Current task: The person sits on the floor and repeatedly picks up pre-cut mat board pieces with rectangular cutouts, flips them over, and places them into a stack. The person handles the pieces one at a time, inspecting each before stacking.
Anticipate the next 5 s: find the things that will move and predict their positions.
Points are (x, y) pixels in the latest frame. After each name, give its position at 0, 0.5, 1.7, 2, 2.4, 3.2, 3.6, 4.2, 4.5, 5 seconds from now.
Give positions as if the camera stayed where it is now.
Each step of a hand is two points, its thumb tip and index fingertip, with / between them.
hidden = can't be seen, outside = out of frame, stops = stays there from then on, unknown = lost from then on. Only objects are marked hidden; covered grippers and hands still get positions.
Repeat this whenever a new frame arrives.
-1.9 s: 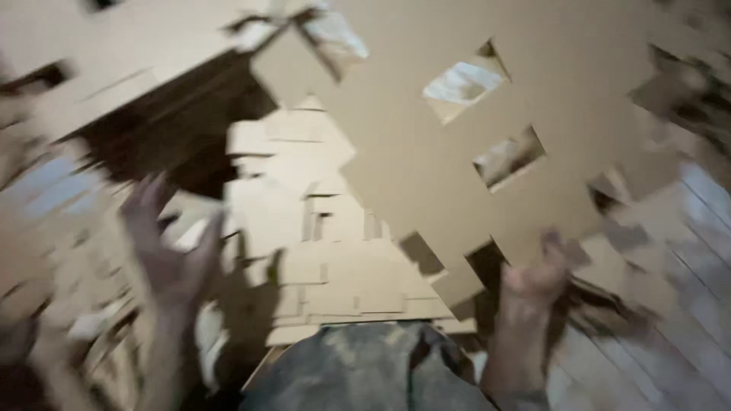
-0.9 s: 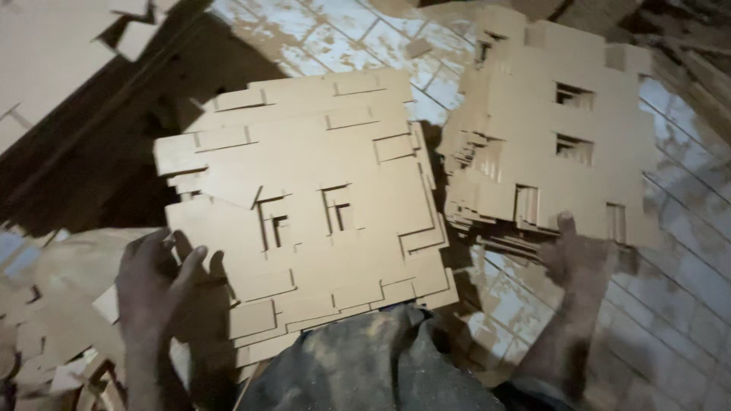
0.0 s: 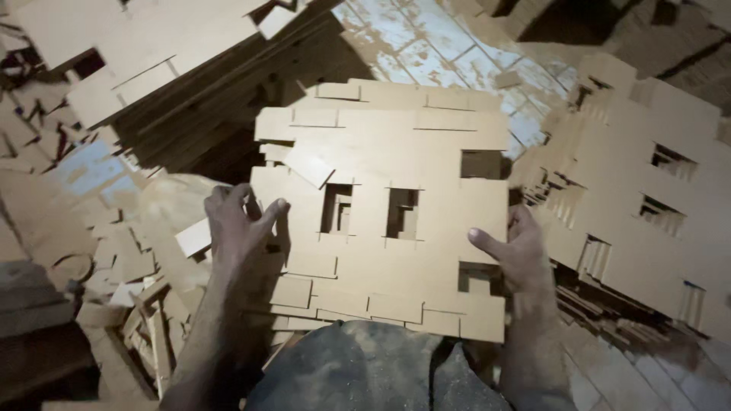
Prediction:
tan mat board with rectangular cutouts: (371, 211) (351, 193) (312, 193) (310, 197) (324, 131) (391, 77) (383, 91) (400, 109) (396, 134) (393, 166)
left hand: (282, 205)/(257, 199) (249, 102)/(239, 38) (383, 49)/(363, 37) (339, 122)/(329, 108) (347, 288)/(339, 250) (326, 275)/(309, 261) (203, 193)/(209, 186) (195, 192)/(191, 171) (83, 166)/(28, 128) (38, 148)/outside
right hand: (471, 232)/(487, 217) (463, 215)/(462, 189) (441, 218)/(439, 196) (442, 215)/(443, 198) (473, 181)/(479, 148) (506, 179)/(527, 148) (495, 187)/(508, 149) (492, 207)/(497, 201) (513, 206)/(525, 176) (522, 235)/(549, 200)

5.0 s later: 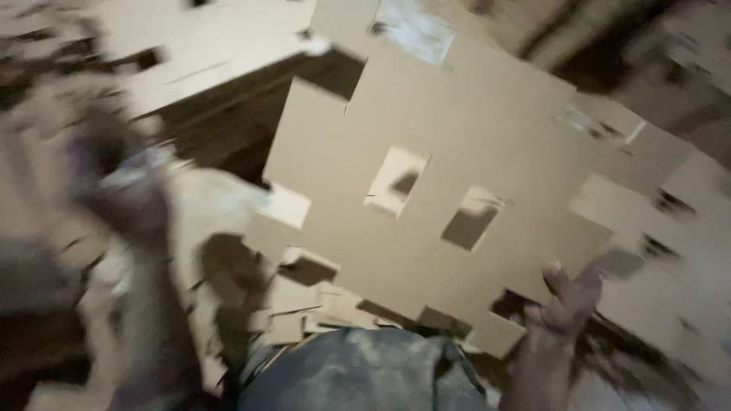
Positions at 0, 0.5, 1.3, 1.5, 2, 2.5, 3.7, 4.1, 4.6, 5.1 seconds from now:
tan mat board with rectangular cutouts: (436, 192) (698, 216) (664, 235) (664, 235) (664, 235) (664, 235) (664, 235) (664, 235) (664, 235) hidden
tan mat board with rectangular cutouts: hidden (384, 219) (384, 219) (384, 219) (393, 221) (388, 221) (387, 203) (447, 159) (486, 170) (674, 236)
left hand: (151, 142)/(108, 129) (183, 196)/(161, 190) (299, 221)/(275, 207) (300, 218)/(276, 202) (291, 205)/(267, 186) (328, 106)/(329, 89) (445, 236)/(451, 204) (336, 230)/(321, 238) (293, 206)/(292, 187) (245, 203)/(222, 193)
right hand: (555, 264)/(579, 236) (664, 315)/(679, 307) (576, 302)/(577, 321) (470, 265)/(504, 248) (495, 249)/(498, 234) (497, 244)/(500, 227) (498, 227)/(497, 210) (555, 215)/(563, 195) (583, 242)/(594, 227) (665, 324)/(675, 321)

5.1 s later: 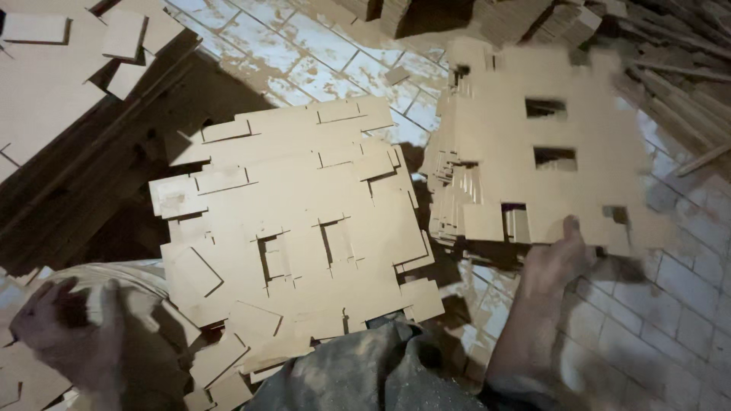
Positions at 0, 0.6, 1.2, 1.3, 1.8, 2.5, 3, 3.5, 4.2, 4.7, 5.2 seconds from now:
tan mat board with rectangular cutouts: (551, 135) (540, 143) (528, 149) stops
tan mat board with rectangular cutouts: (303, 242) (303, 242) (303, 242) (302, 247) (276, 226) (250, 206) (248, 210) (258, 208) (298, 151) (287, 141) (313, 126)
left hand: (113, 290)/(76, 292) (184, 263)/(159, 253) (197, 275)/(170, 271) (196, 271)/(169, 268) (112, 244)/(98, 245) (340, 62)/(328, 37) (330, 140)/(345, 101) (115, 115)/(115, 88) (188, 253)/(155, 245) (166, 246)/(166, 230) (201, 255)/(200, 242)
right hand: (572, 217)/(580, 208) (550, 230)/(538, 256) (378, 237)/(413, 215) (379, 237)/(411, 217) (384, 201)/(393, 177) (371, 181)/(373, 152) (377, 185)/(379, 157) (385, 176)/(387, 156) (421, 166)/(425, 151) (414, 162)/(412, 143) (421, 171)/(422, 161)

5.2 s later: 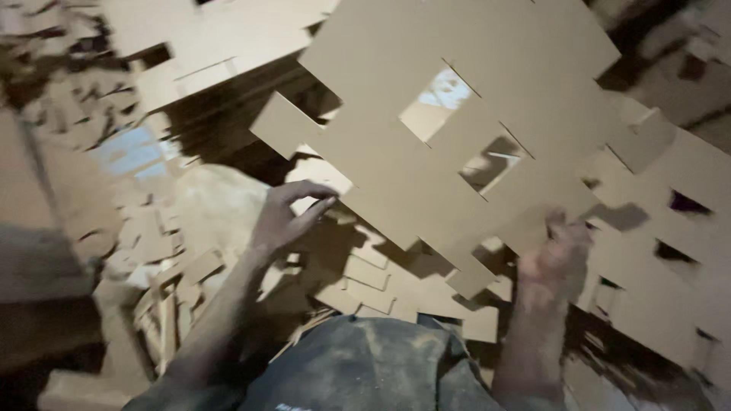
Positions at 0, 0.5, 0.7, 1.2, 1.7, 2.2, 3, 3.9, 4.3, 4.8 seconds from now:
tan mat board with rectangular cutouts: (466, 131) (657, 171) (704, 222) (695, 232) (679, 229) (679, 229) (679, 229) (679, 229) hidden hidden
tan mat board with rectangular cutouts: hidden (392, 219) (392, 219) (392, 219) (392, 219) (390, 213) (380, 194) (458, 138) (633, 157) (699, 229)
left hand: (333, 200)/(335, 189) (319, 226)/(320, 217) (305, 216)/(303, 209) (291, 202)/(286, 193) (297, 193)/(282, 181) (280, 163)/(272, 169) (510, 139)/(488, 129) (335, 224)/(332, 190) (308, 203)/(309, 197) (293, 193)/(288, 186)
right hand: (548, 211)/(551, 202) (659, 297)/(673, 292) (682, 330)/(695, 324) (656, 341)/(658, 342) (468, 258)/(500, 242) (495, 233)/(500, 221) (507, 208)/(512, 187) (558, 205)/(553, 183) (643, 295)/(651, 281) (673, 331)/(692, 335)

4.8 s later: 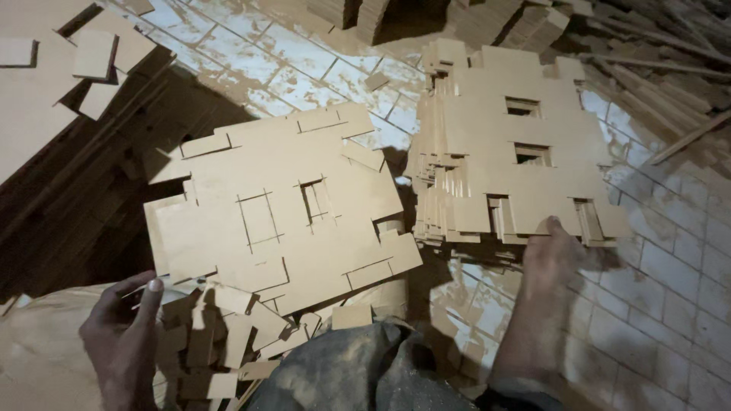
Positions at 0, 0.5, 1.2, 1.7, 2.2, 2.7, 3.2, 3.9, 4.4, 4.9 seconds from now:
tan mat board with rectangular cutouts: (527, 132) (509, 141) (509, 141) (509, 141) (509, 141) (509, 141) (509, 141) (509, 141) (509, 141) hidden
tan mat board with rectangular cutouts: (288, 209) (288, 209) (286, 210) (272, 214) (253, 227) (271, 207) (309, 97) (313, 124) (347, 139) (534, 102)
left hand: (155, 283)/(147, 277) (174, 272)/(155, 259) (193, 249)/(166, 250) (174, 216)/(101, 191) (330, 74)/(301, 39) (323, 233)/(336, 196) (307, 286)/(291, 249) (191, 274)/(183, 234) (155, 259)/(155, 236) (80, 293)/(28, 294)
right hand: (552, 218)/(566, 213) (503, 215)/(514, 230) (366, 194)/(383, 183) (379, 194)/(378, 160) (378, 212)/(380, 171) (407, 206)/(411, 172) (434, 162)/(453, 131) (434, 185)/(435, 156) (451, 194)/(445, 185) (559, 215)/(575, 196)

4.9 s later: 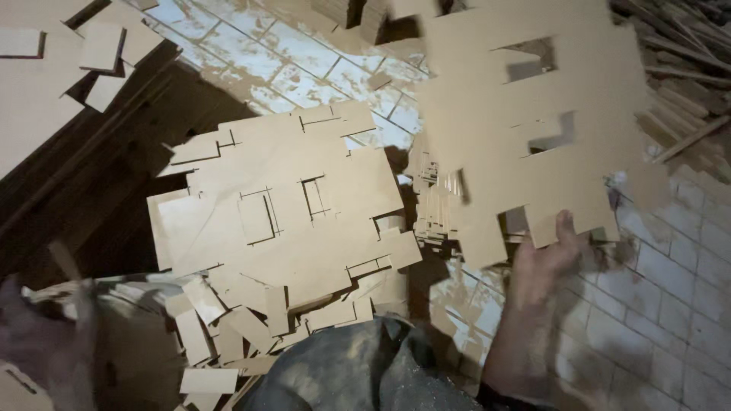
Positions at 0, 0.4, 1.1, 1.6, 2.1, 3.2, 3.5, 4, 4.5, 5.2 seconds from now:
tan mat board with rectangular cutouts: (539, 100) (527, 132) (517, 135) (517, 135) (517, 135) hidden hidden hidden hidden hidden
tan mat board with rectangular cutouts: (287, 207) (287, 207) (288, 205) (283, 205) (262, 193) (410, 136) (541, 99) (523, 127) (515, 131) (515, 131)
left hand: (81, 288)/(29, 289) (146, 260)/(122, 255) (173, 244)/(157, 239) (176, 239)/(150, 229) (159, 215)/(44, 199) (202, 220)/(159, 192) (190, 229)/(166, 216) (180, 242)/(153, 239) (185, 237)/(157, 226) (200, 233)/(180, 230)
right hand: (563, 213)/(579, 195) (541, 214)/(553, 207) (371, 205)/(394, 180) (375, 179)/(385, 160) (395, 178)/(393, 172) (514, 206)/(534, 179) (550, 205)/(564, 190) (537, 220)/(540, 215) (375, 220)/(388, 195) (364, 187)/(383, 176)

